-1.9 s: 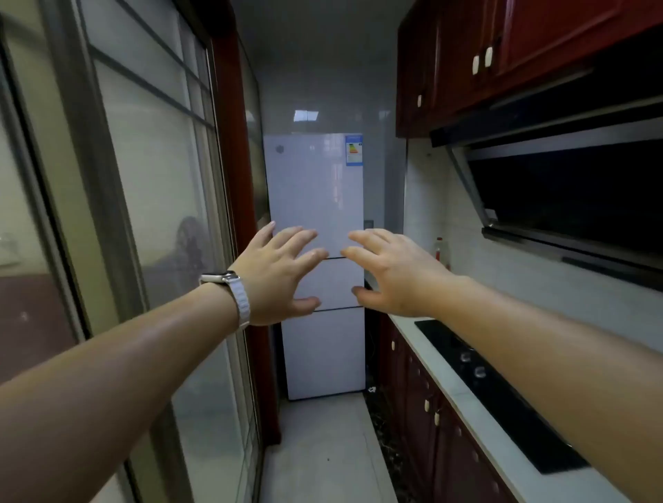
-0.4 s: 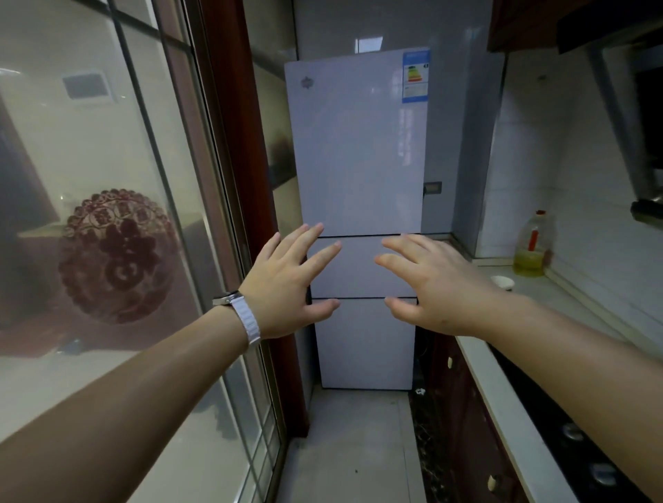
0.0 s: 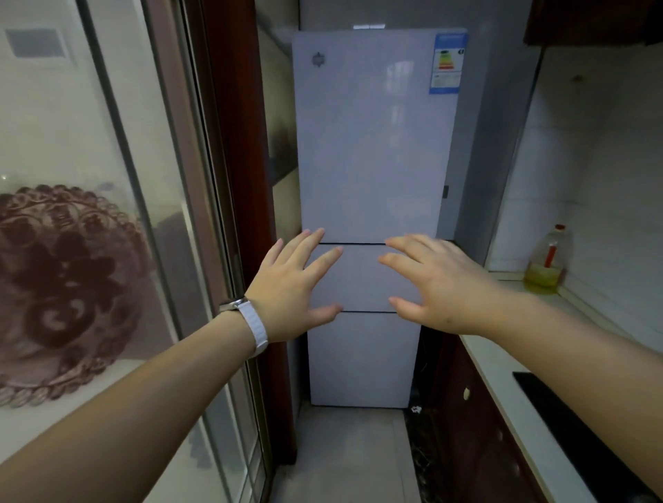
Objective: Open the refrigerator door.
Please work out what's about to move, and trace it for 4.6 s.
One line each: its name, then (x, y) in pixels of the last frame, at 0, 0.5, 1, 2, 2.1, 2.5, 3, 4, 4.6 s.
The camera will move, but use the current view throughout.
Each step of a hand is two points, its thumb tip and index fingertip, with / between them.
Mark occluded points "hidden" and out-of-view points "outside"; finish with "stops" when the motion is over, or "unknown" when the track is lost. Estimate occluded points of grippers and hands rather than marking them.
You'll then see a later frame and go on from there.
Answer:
left hand: (341, 305)/(336, 246) (319, 266)/(315, 228) (343, 234)/(336, 211) (316, 207)/(307, 206) (317, 205)/(306, 205) (310, 181)/(293, 183) (314, 180)/(300, 186) (315, 186)/(299, 191) (327, 198)/(312, 182)
right hand: (389, 298)/(379, 254) (352, 262)/(348, 230) (381, 230)/(375, 211) (359, 208)/(355, 194) (349, 205)/(345, 191) (330, 201)/(327, 185) (333, 198)/(330, 184) (331, 200)/(328, 184) (362, 213)/(358, 198)

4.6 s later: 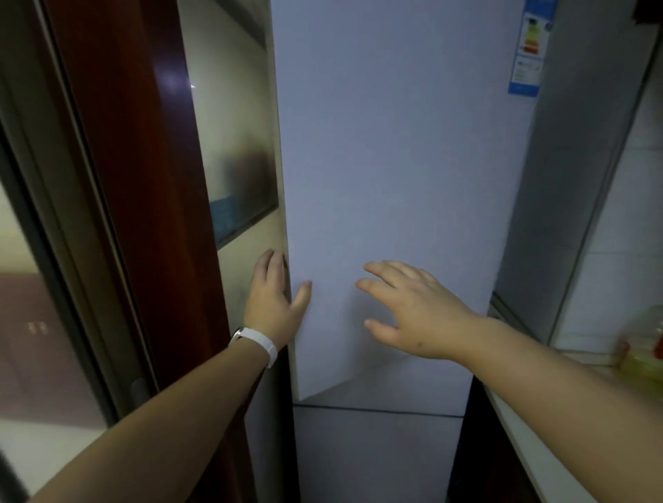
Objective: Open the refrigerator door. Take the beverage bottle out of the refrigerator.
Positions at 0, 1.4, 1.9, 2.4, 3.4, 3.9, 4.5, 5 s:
white upper refrigerator door: (399, 181) outside (662, 168) (647, 172) (652, 209) stops
left hand: (306, 279)/(280, 247) outside outside outside outside (489, 364)/(490, 316) (460, 295)/(453, 268) (511, 292)/(501, 260)
right hand: (369, 323)/(362, 285) outside outside outside outside (616, 400)/(600, 339) (495, 314)/(500, 284) (509, 309)/(521, 284)

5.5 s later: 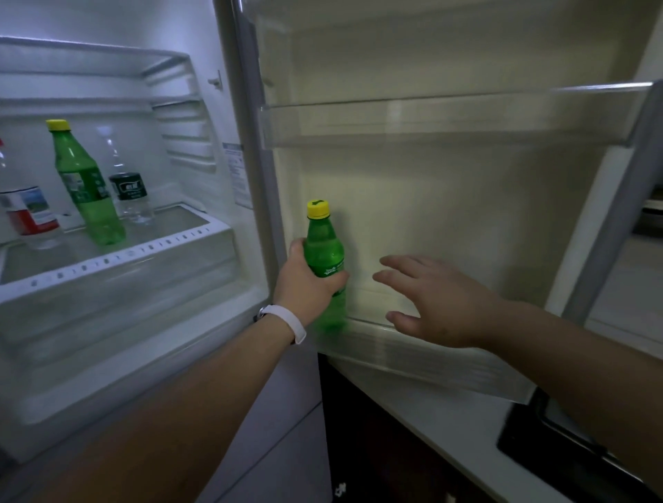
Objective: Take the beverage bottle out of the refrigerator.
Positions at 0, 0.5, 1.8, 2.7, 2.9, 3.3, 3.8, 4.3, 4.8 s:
white upper refrigerator door: (435, 166) (435, 166) (435, 166) (433, 139) (434, 146) (422, 137) (354, 188) (270, 225) (214, 204)
green soda bottle with yellow cap: (325, 268) (342, 245) outside outside outside outside hidden hidden hidden
left hand: (347, 271)/(318, 243) (370, 248)/(327, 215) outside outside/(659, 245) outside outside unknown
right hand: (389, 316)/(378, 278) (415, 309)/(396, 267) outside outside outside outside outside/(644, 417) outside outside

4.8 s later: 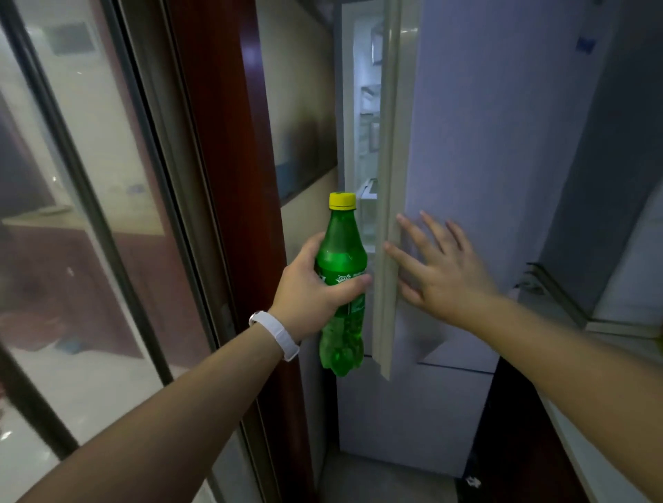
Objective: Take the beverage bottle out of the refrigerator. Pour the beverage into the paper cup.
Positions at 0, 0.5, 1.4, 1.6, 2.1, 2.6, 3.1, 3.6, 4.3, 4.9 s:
white upper refrigerator door: (477, 171) (454, 181) (429, 162) (431, 166) (439, 167) (445, 168) (424, 161) stops
green soda bottle with yellow cap: (342, 285) (358, 273) (333, 229) (335, 227) (343, 230) (352, 231) (427, 227) (580, 249) outside (652, 338)
left hand: (371, 277)/(348, 239) (380, 268)/(358, 234) (349, 222)/(336, 203) (351, 221)/(338, 204) (357, 224)/(346, 208) (367, 225)/(357, 210) (444, 225)/(436, 207) (604, 251)/(592, 231) outside outside
right hand: (400, 277)/(393, 239) (415, 254)/(414, 205) (383, 234)/(372, 204) (382, 228)/(370, 202) (387, 225)/(373, 202) (394, 226)/(380, 205) (472, 233)/(469, 202) (636, 274)/(646, 234) outside outside

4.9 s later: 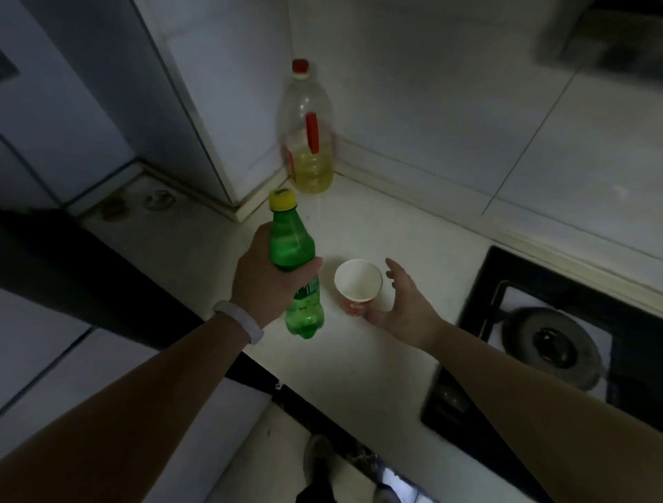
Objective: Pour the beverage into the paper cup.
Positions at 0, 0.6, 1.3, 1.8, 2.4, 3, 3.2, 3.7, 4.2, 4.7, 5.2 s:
green soda bottle with yellow cap: (295, 265) (291, 265) (329, 242) (443, 280) outside hidden hidden hidden hidden hidden hidden
red and white paper cup: (357, 286) (360, 288) (406, 274) (517, 319) outside hidden hidden hidden hidden hidden hidden
left hand: (320, 260)/(293, 236) (311, 261)/(294, 242) (351, 241)/(335, 216) (475, 286)/(463, 250) outside unknown
right hand: (356, 313)/(388, 260) (335, 300)/(366, 272) (379, 290)/(415, 260) (483, 341)/(543, 316) outside unknown

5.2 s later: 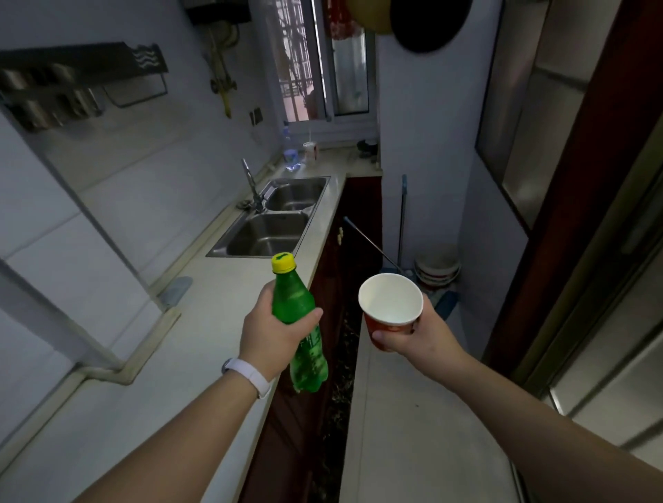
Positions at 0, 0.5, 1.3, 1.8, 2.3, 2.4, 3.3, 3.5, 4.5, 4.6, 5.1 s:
green soda bottle with yellow cap: (299, 324) (313, 262) (224, 239) (180, 266) (180, 283) (178, 286) (194, 315) (193, 308) (183, 253) (181, 253) (194, 250)
red and white paper cup: (391, 309) (381, 251) (273, 221) (220, 234) (204, 264) (203, 271) (229, 303) (228, 300) (224, 252) stops
left hand: (319, 312)/(297, 290) (326, 254)/(310, 239) (235, 229)/(218, 223) (187, 253)/(162, 255) (184, 273)/(160, 278) (182, 278)/(160, 280) (200, 303)/(175, 314) (199, 297)/(176, 306) (196, 240)/(161, 232) (193, 240)/(158, 232) (203, 245)/(175, 229)
right hand: (374, 335)/(398, 286) (366, 264)/(383, 231) (263, 233)/(268, 210) (223, 241)/(215, 230) (217, 268)/(200, 254) (216, 275)/(199, 261) (235, 308)/(223, 293) (240, 302)/(223, 292) (151, 210)/(174, 216) (146, 214)/(173, 218) (164, 219)/(172, 212)

